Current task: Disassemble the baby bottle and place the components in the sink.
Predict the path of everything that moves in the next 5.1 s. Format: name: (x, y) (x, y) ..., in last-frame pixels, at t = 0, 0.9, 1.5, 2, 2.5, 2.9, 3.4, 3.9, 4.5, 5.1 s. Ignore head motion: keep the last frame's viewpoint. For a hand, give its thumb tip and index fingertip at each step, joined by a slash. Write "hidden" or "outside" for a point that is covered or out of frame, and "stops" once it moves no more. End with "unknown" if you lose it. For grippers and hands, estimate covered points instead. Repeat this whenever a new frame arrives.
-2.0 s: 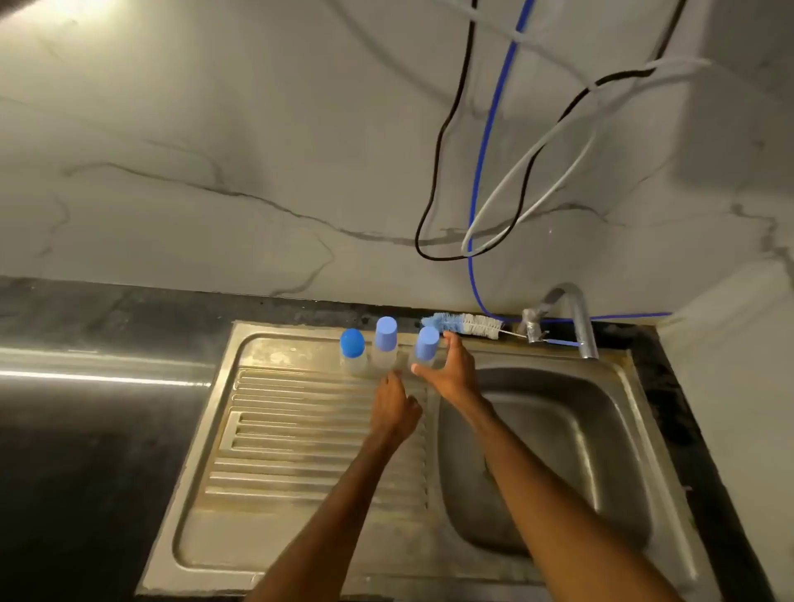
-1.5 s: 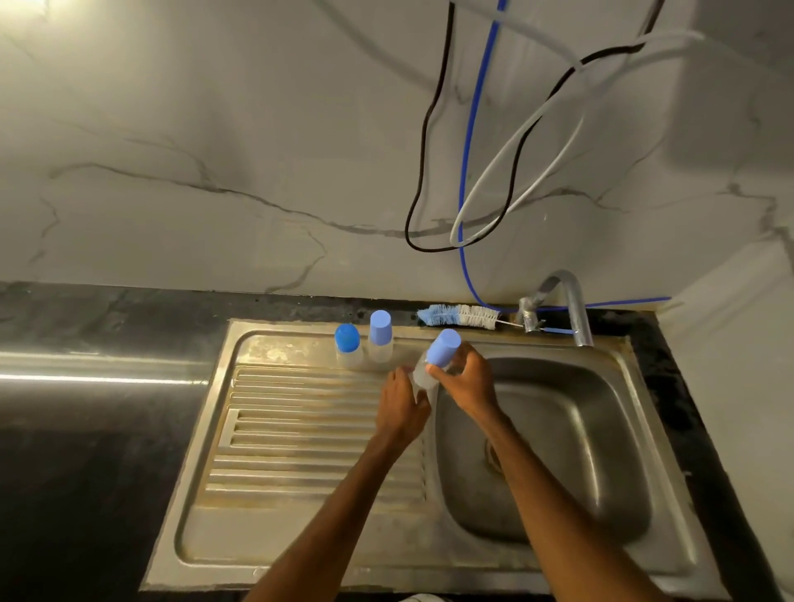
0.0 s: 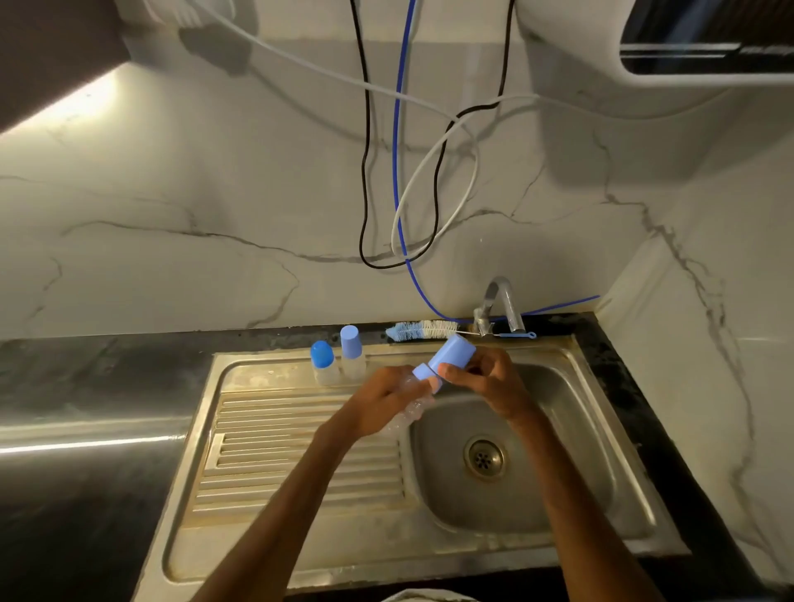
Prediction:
clear baby bottle body: (408, 405) (391, 405) (426, 411) (455, 402) (454, 398) (456, 397) (452, 404) (451, 407) (454, 383) (446, 381)
light blue bottle cap: (453, 355) (466, 354) (492, 402) (527, 408) stops
light blue screw ring: (426, 375) (406, 370) (437, 381) (463, 376) (463, 371) (468, 376) (468, 380) (479, 373) stops
clear silicone nipple: hidden (416, 355) (442, 369) (468, 366) (466, 361) (475, 367) (481, 372) (491, 362) (507, 367) (502, 369)
left hand: (434, 378)/(427, 398) (410, 372)/(415, 371) (449, 388)/(439, 380) (475, 383)/(461, 377) (474, 378)/(458, 370) (478, 386)/(468, 376) (475, 411)/(448, 378) (463, 387)/(479, 416) (436, 359)/(446, 386) (454, 378)/(450, 377)
right hand: (442, 371)/(442, 364) (457, 360)/(455, 351) (477, 411)/(491, 404) (526, 412)/(535, 407) (525, 415)/(532, 409) (502, 397)/(504, 398) (460, 384)/(460, 380) (478, 374)/(455, 382) (483, 378)/(480, 369) (479, 379)/(474, 371)

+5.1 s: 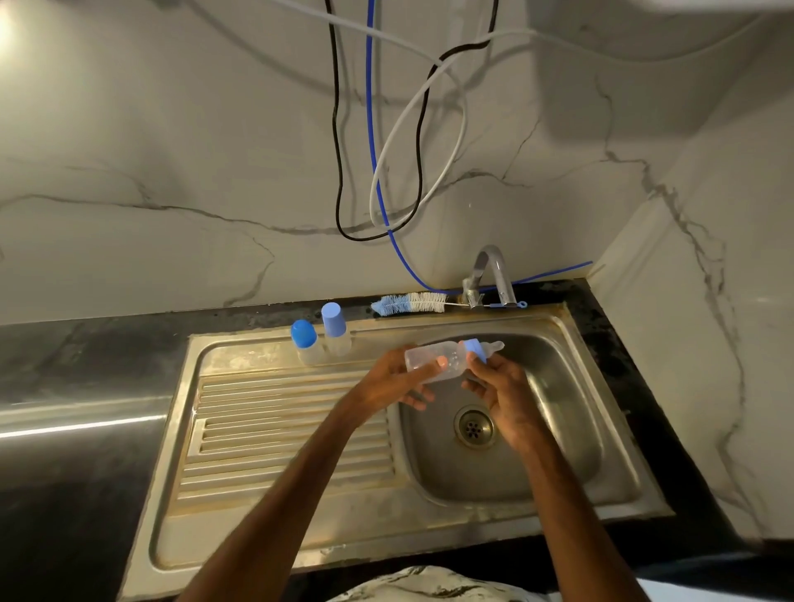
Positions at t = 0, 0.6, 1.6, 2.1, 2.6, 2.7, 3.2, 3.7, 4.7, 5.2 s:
clear baby bottle body: (434, 361) (431, 382) hidden hidden hidden hidden hidden (419, 399) stops
light blue screw ring: (474, 351) (482, 371) (477, 387) (467, 380) (457, 379) (457, 370) (447, 382) (445, 359) (448, 365) (487, 364)
clear silicone nipple: (493, 348) (498, 369) (489, 384) (481, 377) (472, 379) (471, 371) hidden hidden (444, 365) (443, 356)
left hand: (443, 359)/(438, 356) (442, 395)/(425, 362) (420, 399)/(424, 375) (456, 410)/(446, 357) (457, 382)/(463, 362) (456, 369)/(464, 353) (452, 375)/(464, 368) (446, 353)/(456, 348) (465, 378)/(460, 360) (455, 356)/(451, 349)
right hand: (468, 359)/(464, 350) (475, 373)/(472, 374) (470, 391)/(471, 390) (460, 382)/(465, 376) (476, 382)/(473, 372) (471, 375)/(471, 364) (451, 393)/(453, 385) (456, 364)/(457, 353) (465, 366)/(455, 367) (494, 363)/(487, 361)

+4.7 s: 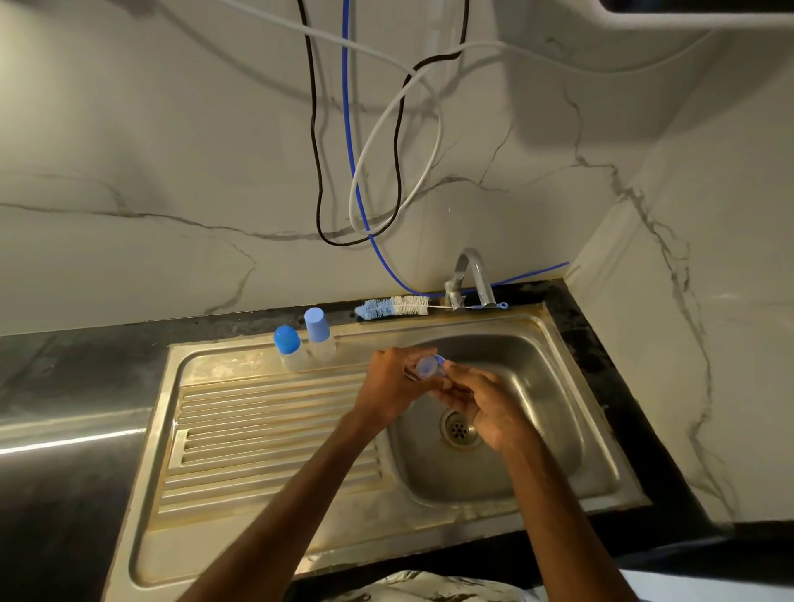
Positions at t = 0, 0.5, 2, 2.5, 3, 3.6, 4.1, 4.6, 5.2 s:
light blue screw ring: (431, 366) (469, 364) (430, 397) (467, 394) (470, 393) (470, 396) (469, 395) (480, 393) (481, 394)
left hand: (447, 378)/(442, 361) (437, 357)/(433, 350) (423, 359)/(419, 360) (431, 362)/(424, 360) (436, 367)/(430, 365) (442, 370)/(438, 368) (446, 372)/(442, 371) (443, 370)/(438, 369) (441, 379)/(434, 380)
right hand: (446, 366)/(437, 368) (474, 363)/(468, 361) (428, 402)/(433, 391) (473, 399)/(472, 393) (468, 408)/(466, 400) (496, 406)/(495, 396) (475, 405)/(468, 395) (471, 412)/(472, 399) (436, 383)/(433, 383)

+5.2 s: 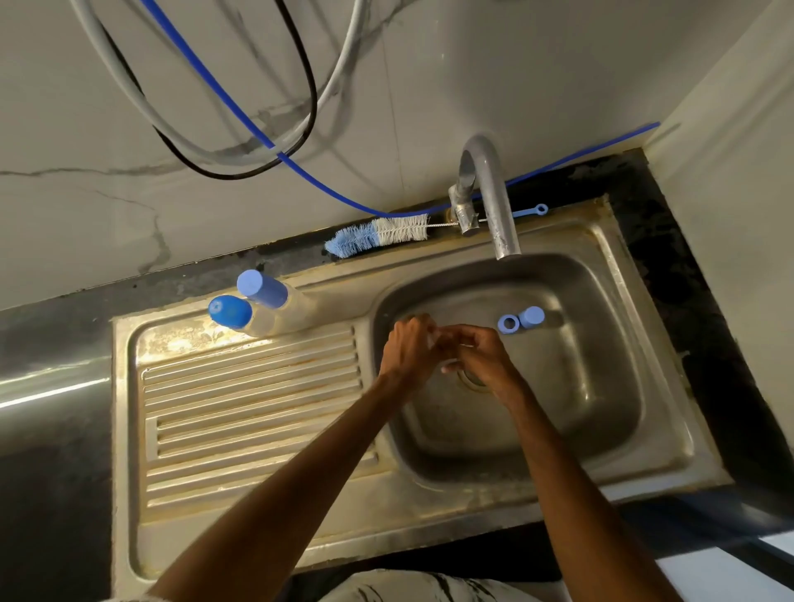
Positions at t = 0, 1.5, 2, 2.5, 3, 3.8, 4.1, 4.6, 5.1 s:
clear silicone nipple: (434, 339) (331, 357) hidden hidden hidden hidden hidden hidden hidden
clear baby bottle body: (292, 307) (292, 307) (292, 307) (313, 315) (388, 347) (415, 342) (425, 342) (401, 336) (416, 360)
light blue bottle cap: (259, 287) (259, 287) (259, 287) (304, 279) (391, 330) (497, 356) (505, 353) (543, 342) (502, 366)
light blue screw ring: hidden hidden hidden (296, 301) (371, 351) (458, 362) (465, 359) (500, 344) (473, 374)
left hand: (447, 338)/(437, 337) (334, 359)/(333, 346) (250, 349)/(246, 335) (301, 342)/(262, 315) (391, 385)/(367, 345) (385, 419)/(380, 359) (365, 366)/(407, 388) (351, 355)/(369, 369) (427, 401)/(399, 358)
right hand: (441, 340)/(438, 338) (387, 351)/(386, 350) (270, 315)/(269, 257) (288, 304)/(310, 264) (352, 371)/(390, 331) (457, 377)/(464, 356) (471, 379)/(473, 354) (518, 356)/(508, 327) (466, 385)/(493, 368)

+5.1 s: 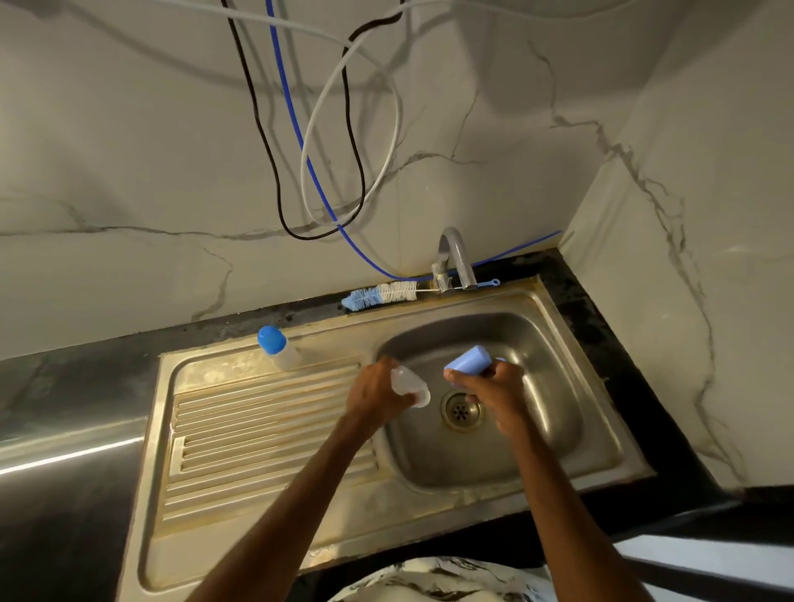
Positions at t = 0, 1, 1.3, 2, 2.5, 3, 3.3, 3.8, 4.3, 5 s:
light blue bottle cap: (471, 361) (459, 391) (456, 390) (470, 387) (508, 373) (510, 382) stops
light blue screw ring: (453, 370) (439, 395) (436, 394) (449, 395) (446, 386) (456, 387) (451, 390) (460, 394) (461, 399) (444, 391)
clear silicone nipple: hidden hidden hidden hidden (459, 378) (466, 380) (460, 383) (468, 386) (468, 389) (459, 396)
left hand: (420, 398)/(399, 370) (407, 419)/(396, 396) (410, 424)/(399, 403) (454, 402)/(449, 391) (460, 400)/(452, 382) (476, 395)/(463, 393) (472, 398)/(456, 393) (474, 403)/(465, 390) (475, 405)/(466, 393) (457, 406)/(447, 380)
right hand: (448, 375)/(467, 368) (438, 405)/(458, 386) (433, 401)/(453, 385) (459, 391)/(461, 388) (497, 378)/(496, 371) (501, 390)/(514, 383) (512, 398)/(520, 387) (509, 396)/(515, 389) (514, 412)/(517, 400) (465, 402)/(464, 396)

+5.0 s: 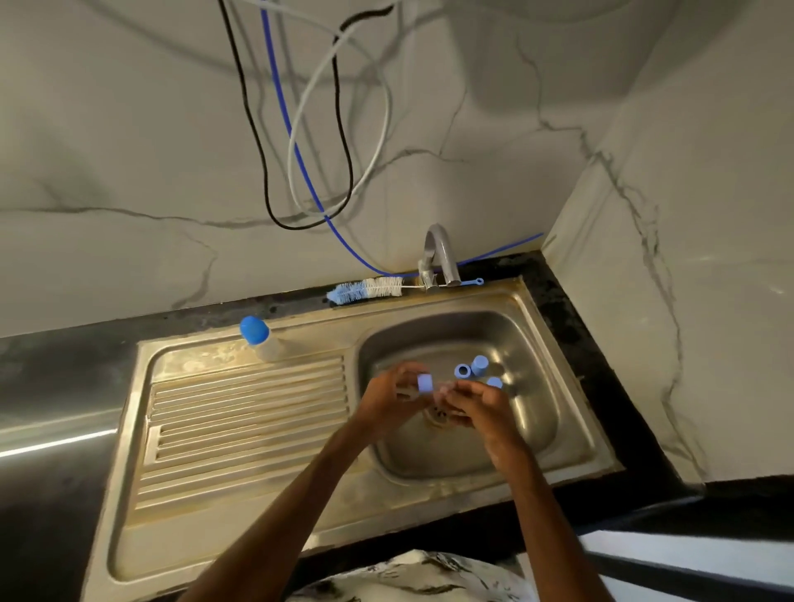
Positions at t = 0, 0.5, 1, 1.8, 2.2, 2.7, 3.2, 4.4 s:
light blue screw ring: (424, 384) (414, 387) (426, 372) (418, 375) (415, 360) (448, 390) (439, 402) (473, 393)
clear silicone nipple: (439, 389) (426, 390) (421, 384) (414, 376) (409, 361) (389, 357) (408, 389) (428, 386)
left hand: (436, 398)/(427, 373) (421, 385)/(427, 391) (429, 362)/(434, 377) (437, 385)/(431, 369) (428, 375)/(425, 352) (403, 357)/(401, 358) (418, 401)/(415, 387) (437, 392)/(436, 379)
right hand: (445, 394)/(444, 389) (420, 390)/(427, 387) (428, 365)/(436, 364) (440, 374)/(431, 377) (429, 362)/(423, 356) (447, 376)/(448, 387) (436, 402)/(439, 397) (468, 396)/(471, 398)

